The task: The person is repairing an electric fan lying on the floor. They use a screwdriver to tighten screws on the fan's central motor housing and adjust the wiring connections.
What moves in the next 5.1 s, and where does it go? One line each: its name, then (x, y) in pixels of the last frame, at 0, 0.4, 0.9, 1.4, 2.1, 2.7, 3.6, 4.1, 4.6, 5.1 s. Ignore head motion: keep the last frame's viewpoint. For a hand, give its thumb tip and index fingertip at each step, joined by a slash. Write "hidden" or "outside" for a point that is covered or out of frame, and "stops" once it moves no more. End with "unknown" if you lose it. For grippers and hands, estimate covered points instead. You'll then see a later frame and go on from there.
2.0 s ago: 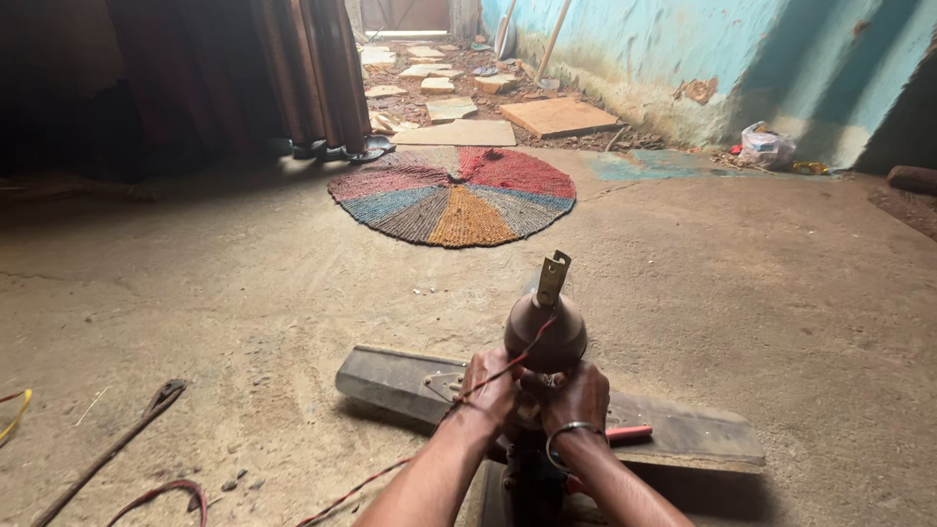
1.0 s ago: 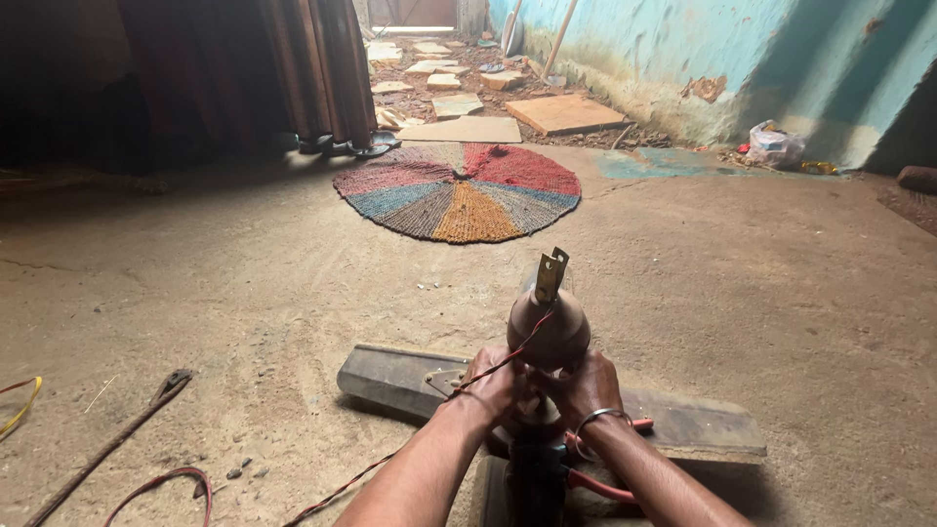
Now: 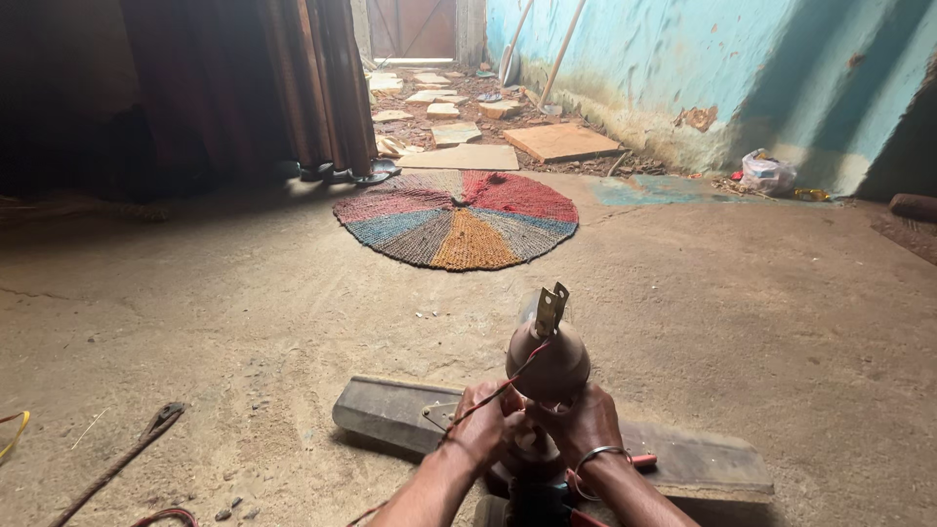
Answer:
fan downrod with brown cone canopy: (548, 357) (539, 359) (539, 368) (551, 377) (556, 381) (569, 388) (563, 384) stops
left hand: (516, 407)/(522, 412) (518, 413)/(518, 417) (519, 417)/(516, 415) (515, 416)/(515, 419) (515, 398)/(514, 419) (522, 420)/(521, 405) (517, 407)/(514, 413) (508, 410)/(513, 413) (510, 431)/(505, 422) (585, 484)/(578, 456)
right hand: (530, 407)/(541, 396) (526, 412)/(544, 400) (530, 415)/(547, 410) (529, 414)/(550, 392) (523, 404)/(548, 380) (533, 402)/(540, 384) (533, 415)/(560, 397) (527, 413)/(558, 397) (533, 415)/(559, 403) (536, 414)/(561, 405)

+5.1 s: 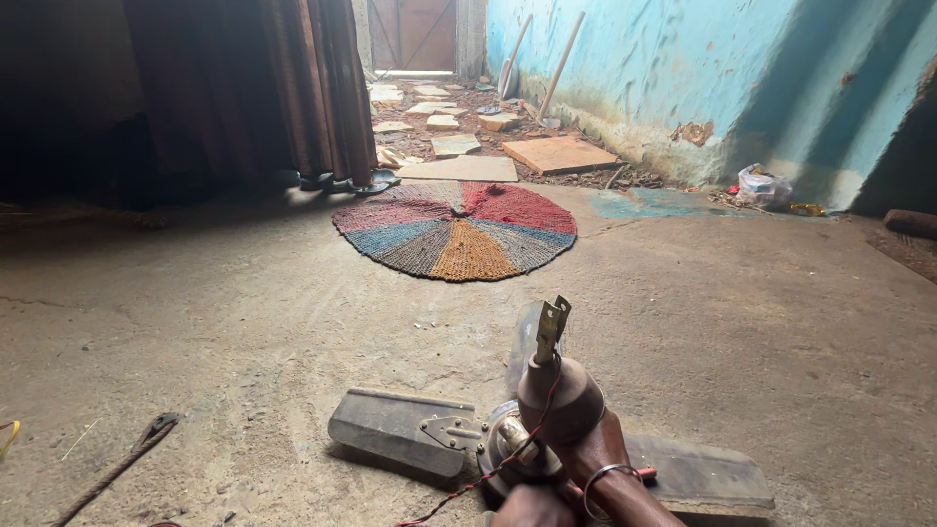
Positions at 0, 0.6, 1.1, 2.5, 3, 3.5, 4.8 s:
fan downrod with brown cone canopy: (559, 395) (539, 370) (543, 364) (539, 370) (534, 367) (542, 343) (485, 365)
left hand: (587, 498)/(580, 469) (545, 432)/(524, 421) (537, 420)/(539, 413) (549, 412)/(546, 404) (546, 403)/(546, 392) (538, 368)/(553, 376) (526, 385)/(512, 381)
right hand: (537, 425)/(563, 416) (547, 417)/(550, 423) (552, 416)/(553, 420) (553, 438)/(564, 397) (553, 430)/(559, 368) (566, 420)/(568, 365) (541, 455)/(544, 430)

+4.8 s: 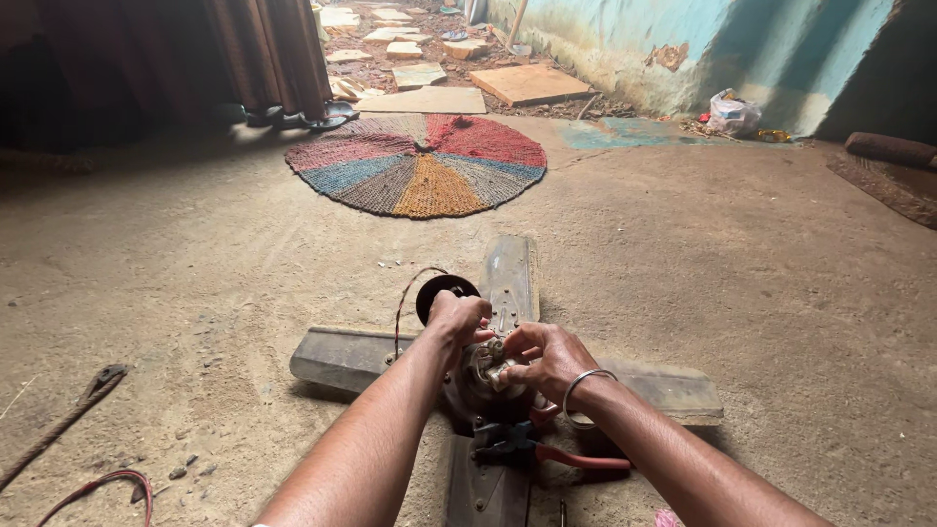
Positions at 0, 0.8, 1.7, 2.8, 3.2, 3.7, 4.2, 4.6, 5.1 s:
left hand: (487, 313)/(474, 310) (494, 338)/(492, 319) (502, 324)/(500, 340) (509, 359)/(505, 342) (497, 355)/(501, 343) (501, 354)/(496, 344) (499, 336)/(504, 344) (515, 371)/(503, 350) (521, 367)/(505, 344)
right hand: (502, 377)/(505, 354) (504, 373)/(505, 349) (518, 383)/(505, 350) (513, 388)/(516, 343) (517, 389)/(523, 356) (508, 390)/(520, 354) (506, 389)/(516, 376) (519, 391)/(516, 375) (524, 388)/(518, 371)

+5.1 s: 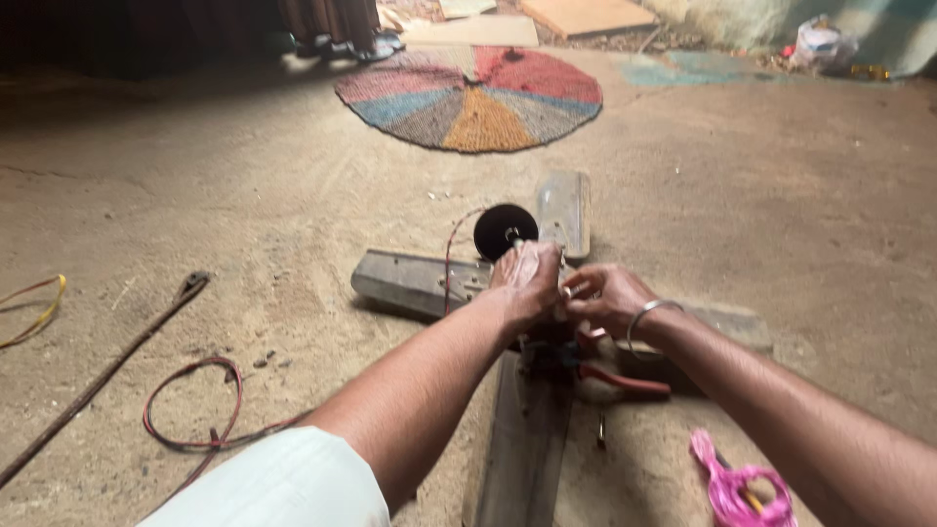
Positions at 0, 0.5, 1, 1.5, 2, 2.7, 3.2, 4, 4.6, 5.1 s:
green-handled screwdriver: (754, 502) (754, 502) (754, 502) outside (841, 392) (586, 221) (580, 208) (576, 202) (576, 211) (571, 220)
pink plastic bag: (742, 490) (742, 490) (742, 490) (751, 468) (713, 505) (630, 472) stops
left hand: (565, 288)/(551, 268) (641, 322)/(616, 299) outside/(839, 501) outside (825, 422)/(815, 410) (577, 271)/(580, 279) (590, 246)/(583, 261) (584, 243)/(574, 243) (593, 253)/(581, 264) (575, 240)/(561, 243)
right hand: (566, 309)/(561, 295) (617, 334)/(616, 315) outside outside (858, 384)/(853, 401) (579, 169)/(586, 145) (560, 143)/(584, 98) (556, 167)/(577, 168) (560, 175)/(581, 170) (558, 186)/(579, 187)

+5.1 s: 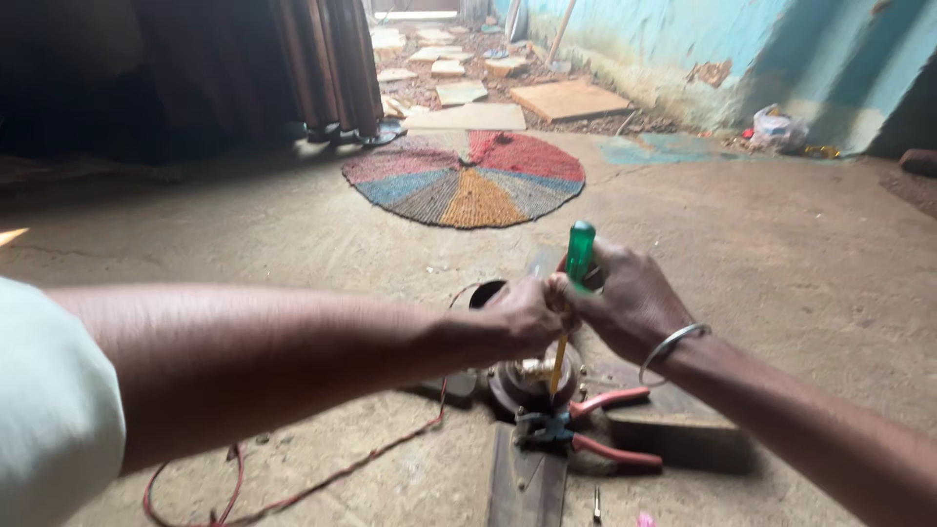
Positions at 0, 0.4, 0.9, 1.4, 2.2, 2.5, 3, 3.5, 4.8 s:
green-handled screwdriver: (568, 307) (572, 304) (565, 294) (552, 299) (570, 314) (581, 320) (581, 330) (609, 346) (767, 423)
red-handled pliers: (572, 426) (572, 426) (572, 426) (572, 426) (559, 437) (563, 432) (585, 402) (635, 416) outside
left hand: (573, 324)/(560, 327) (583, 317)/(573, 323) (569, 305)/(564, 313) (563, 315)/(557, 326) (590, 325)/(571, 349) (598, 331)/(577, 354) (598, 339)/(577, 366) (635, 368)/(616, 379) (790, 460)/(792, 470)
right hand: (555, 282)/(574, 280) (563, 272)/(572, 274) (554, 270)/(566, 270) (593, 250)/(568, 284) (579, 444)/(566, 400) (588, 435)/(573, 404) (600, 411)/(584, 407) (651, 434)/(619, 415) (752, 471)/(744, 460)

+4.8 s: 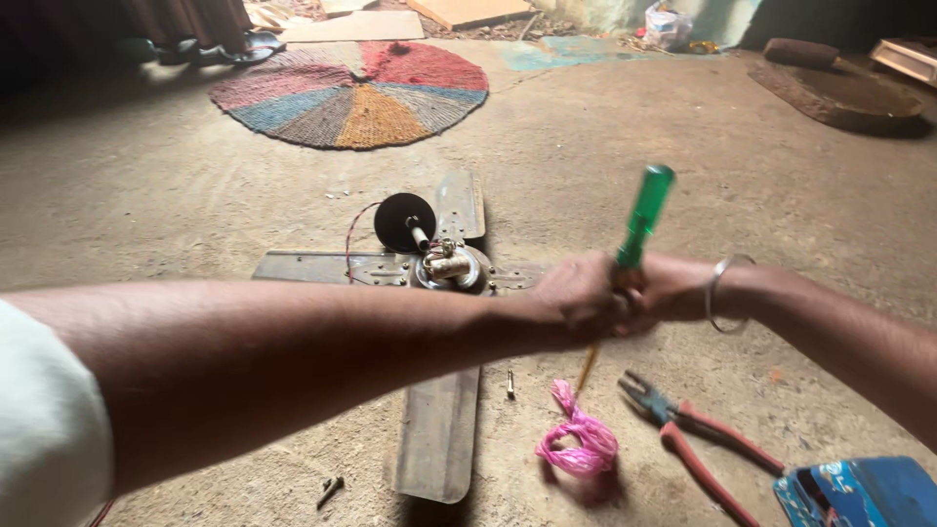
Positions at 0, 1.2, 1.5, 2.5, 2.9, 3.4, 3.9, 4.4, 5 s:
green-handled screwdriver: (622, 278) (461, 209) (463, 212) (465, 215) (469, 218) (468, 212) (470, 212) (464, 204) (466, 216)
left hand: (638, 304)/(641, 312) (473, 281)/(466, 282) (478, 275)/(469, 288) (449, 286)/(457, 313) (456, 307)/(453, 308) (443, 307)/(449, 308) (443, 310)/(449, 303) (443, 297)/(447, 306) (447, 316)/(453, 309)
right hand: (619, 325)/(615, 319) (449, 185)/(456, 186) (441, 184)/(456, 179) (443, 180)/(466, 180) (449, 190)/(472, 184) (450, 185)/(469, 180) (450, 183)/(470, 176) (443, 174)/(470, 174) (436, 177)/(467, 175)

